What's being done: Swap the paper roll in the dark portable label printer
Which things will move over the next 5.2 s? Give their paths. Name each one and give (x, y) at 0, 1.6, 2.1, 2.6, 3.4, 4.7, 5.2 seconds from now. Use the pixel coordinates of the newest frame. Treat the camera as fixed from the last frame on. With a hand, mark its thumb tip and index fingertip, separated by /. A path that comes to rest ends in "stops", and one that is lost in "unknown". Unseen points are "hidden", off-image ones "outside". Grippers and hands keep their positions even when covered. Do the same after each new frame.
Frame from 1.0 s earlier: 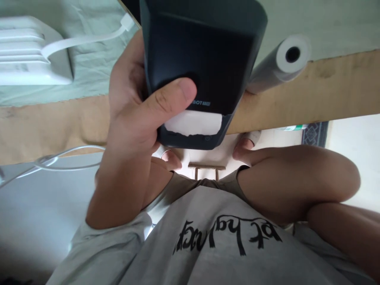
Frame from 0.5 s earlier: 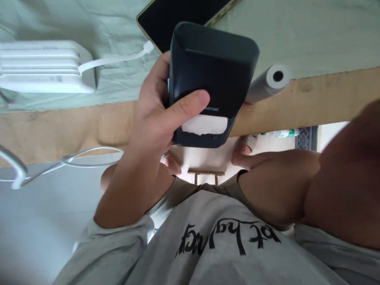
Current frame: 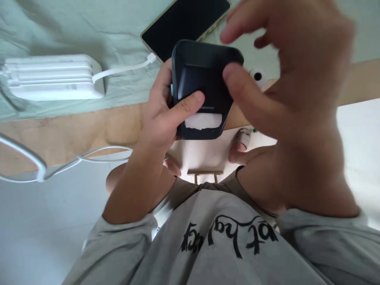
dark portable label printer: (205, 89) (201, 83) (198, 85) (200, 82) (202, 82) (195, 84) (202, 82)
white paper roll with wide dark core: hidden (204, 85) (206, 85) (240, 66) (298, 32) stops
white paper roll with narrow core: (257, 80) (257, 80) (257, 80) (257, 80) (257, 80) (205, 79) (206, 93)
left hand: (204, 85)/(200, 62) (183, 70)/(187, 56) (186, 77)/(192, 60) (183, 72)/(190, 60) (187, 66)/(193, 56) (186, 80)/(193, 56) (205, 108)/(195, 59)

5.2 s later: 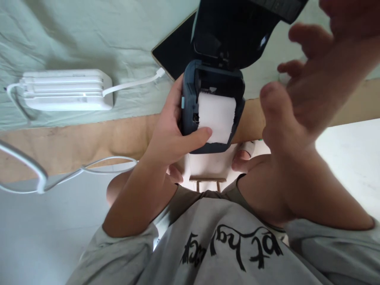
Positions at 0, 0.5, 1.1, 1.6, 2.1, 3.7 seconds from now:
white paper roll with narrow core: (216, 113) hidden hidden hidden hidden (256, 78)
left hand: (215, 127)/(206, 80) (197, 124)/(202, 80) (198, 90)/(214, 83) (177, 78)/(207, 88) (175, 79)/(202, 83) (191, 88)/(208, 88)

